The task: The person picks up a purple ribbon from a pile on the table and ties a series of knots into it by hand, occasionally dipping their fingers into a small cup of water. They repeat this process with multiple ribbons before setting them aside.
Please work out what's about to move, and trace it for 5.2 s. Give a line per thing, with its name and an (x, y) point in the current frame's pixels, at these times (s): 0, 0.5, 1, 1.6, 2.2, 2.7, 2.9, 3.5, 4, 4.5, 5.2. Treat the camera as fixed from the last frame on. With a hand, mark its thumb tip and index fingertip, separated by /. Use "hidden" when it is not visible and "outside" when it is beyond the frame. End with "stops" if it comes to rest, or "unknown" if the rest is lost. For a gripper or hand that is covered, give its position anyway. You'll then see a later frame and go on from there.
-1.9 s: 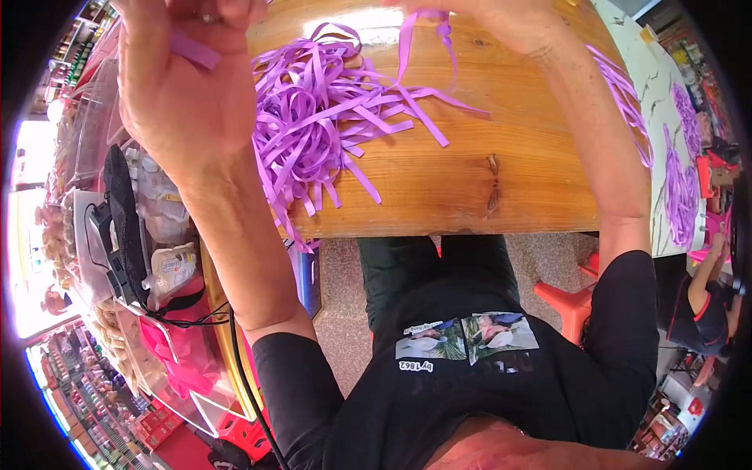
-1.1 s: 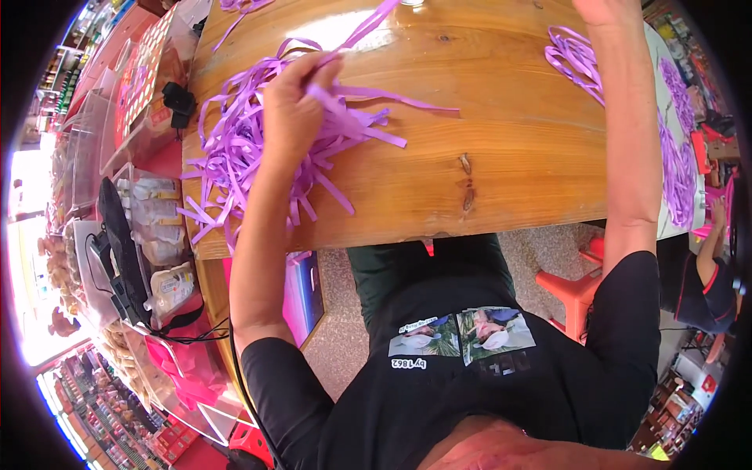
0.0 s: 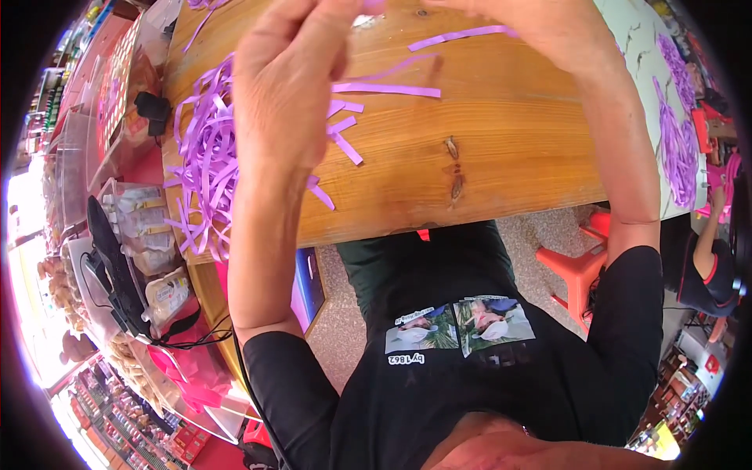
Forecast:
purple ribbon with plastic clasp: (452, 35) (427, 55) (415, 36) (406, 21) (359, 65) (361, 59) (358, 69) (421, 29) (449, 37) (461, 19) (392, 15)
left hand: outside (319, 54)/(305, 25) (362, 49)/(357, 48) (393, 28)/(395, 26) (327, 13)/(332, 18) (343, 10)/(350, 16) (362, 16)/(370, 22) (425, 27)/(429, 30) (449, 51)/(438, 52) (423, 18)/(418, 21) (386, 22)/(394, 16)
right hand: outside (479, 29)/(461, 17) (482, 35)/(473, 24) (416, 20)/(405, 1) outside outside (396, 12)/outside (450, 35)/(409, 8) (475, 29)/(456, 16) (487, 36)/(466, 27) (425, 30)/(396, 13)

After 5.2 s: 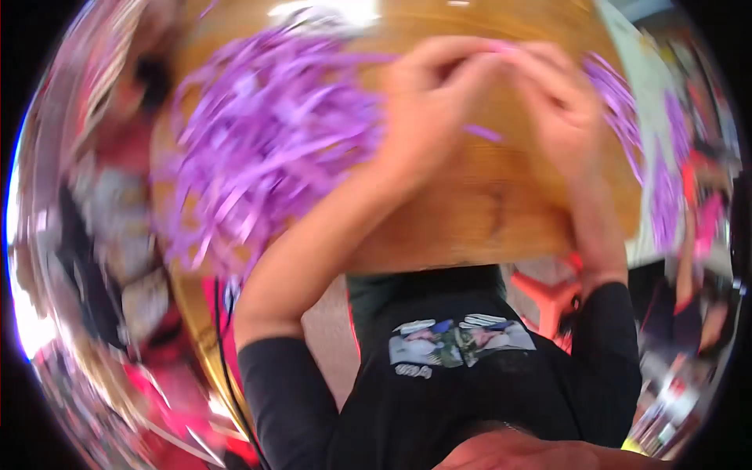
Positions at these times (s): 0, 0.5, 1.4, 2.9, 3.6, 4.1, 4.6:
purple ribbon with plastic clasp: (496, 49) (488, 72) (477, 117) (502, 75) (515, 72) (520, 84) (517, 78)
left hand: (494, 57)/(496, 51) (476, 80)/(480, 72) (470, 80)/(473, 80) (494, 83)/(493, 75) (488, 69)/(489, 66) (499, 87)/(503, 75) (499, 87)/(501, 72)
right hand: (518, 75)/(502, 49) (493, 90)/(513, 91) (499, 108)/(507, 102) (516, 81)/(505, 76) (552, 103)/(558, 92) (540, 101)/(541, 94) (539, 102)/(537, 95)

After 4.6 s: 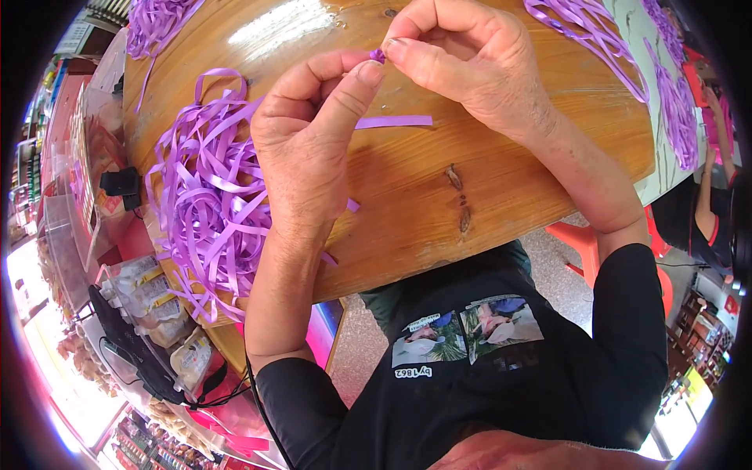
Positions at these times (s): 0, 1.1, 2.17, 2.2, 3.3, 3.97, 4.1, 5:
purple ribbon with plastic clasp: (377, 55) (361, 115) (360, 133) (362, 122) (479, 55) (488, 126) (478, 127) (490, 145)
left hand: (369, 74)/(366, 54) (350, 71)/(360, 74) (93, 64)/(179, 15) unknown
right hand: (409, 72)/(404, 65) (401, 85)/(400, 67) (387, 214)/(369, 184) (400, 198)/(381, 173) (546, 73)/(534, 61) (511, 80)/(521, 68) (511, 83)/(517, 69) (527, 64)/(526, 31)

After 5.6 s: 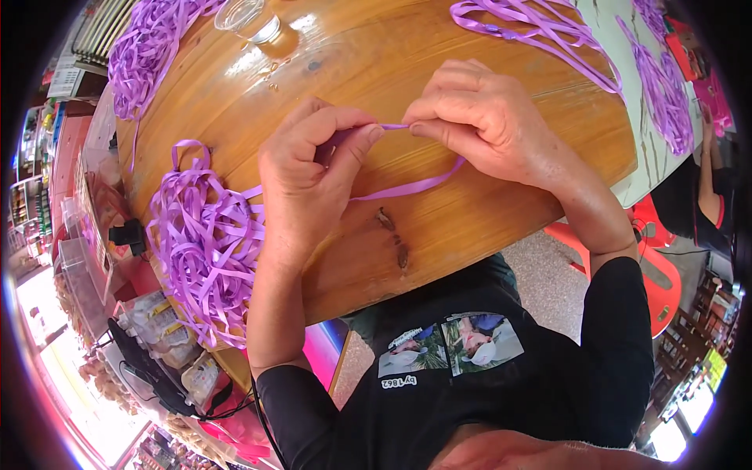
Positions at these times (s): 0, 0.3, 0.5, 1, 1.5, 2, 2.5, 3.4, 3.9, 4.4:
left hand: (371, 129)/(368, 125) (374, 122)/(371, 108) (378, 119)/(372, 102) (395, 117)/(386, 101) (384, 114)/(390, 103) (402, 117)/(405, 119) (406, 124)/(404, 122) (385, 119)/(386, 102) (378, 117)/(385, 103) (392, 120)/(393, 100)
right hand: (423, 129)/(413, 117) (420, 138)/(402, 128) (410, 131)/(380, 116) (413, 114)/(387, 91) (420, 115)/(394, 100) (423, 106)/(395, 110) (441, 113)/(425, 93) (422, 92)/(418, 100) (423, 99)/(414, 84) (435, 117)/(427, 100)

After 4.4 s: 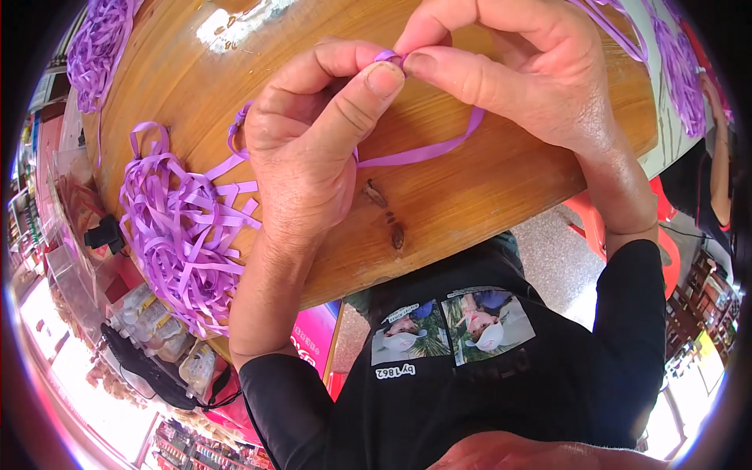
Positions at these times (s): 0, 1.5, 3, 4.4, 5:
purple ribbon with plastic clasp: (411, 156) (420, 152) (312, 56) (277, 85) (229, 95)
left hand: (380, 70)/(382, 43) (378, 70)/(382, 59) (252, 139)/(252, 114) (116, 271)/(120, 258) (111, 292)/(115, 278)
right hand: (445, 65)/(432, 41) (442, 53)/(416, 39) unknown

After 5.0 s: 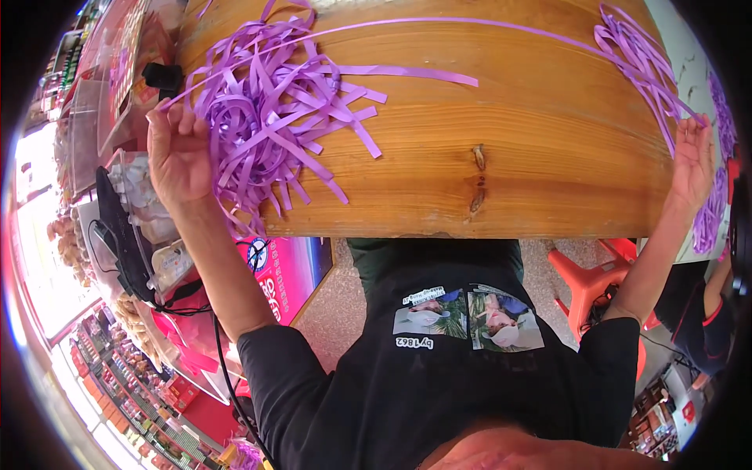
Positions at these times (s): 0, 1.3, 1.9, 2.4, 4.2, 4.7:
purple ribbon with plastic clasp: (435, 20) (454, 87) (478, 77) (467, 80) (479, 116) (483, 124)
left hand: (148, 121)/(164, 109) (367, 40)/(425, 68) (443, 81)/(456, 50) (460, 97)/(469, 91) (483, 125)/(483, 136) (484, 134)/(483, 142)
right hand: (705, 131)/(700, 113) (492, 68)/(463, 27) (499, 80)/(492, 47) (498, 100)/(488, 66) (495, 125)/(486, 94) (507, 124)/(497, 105)

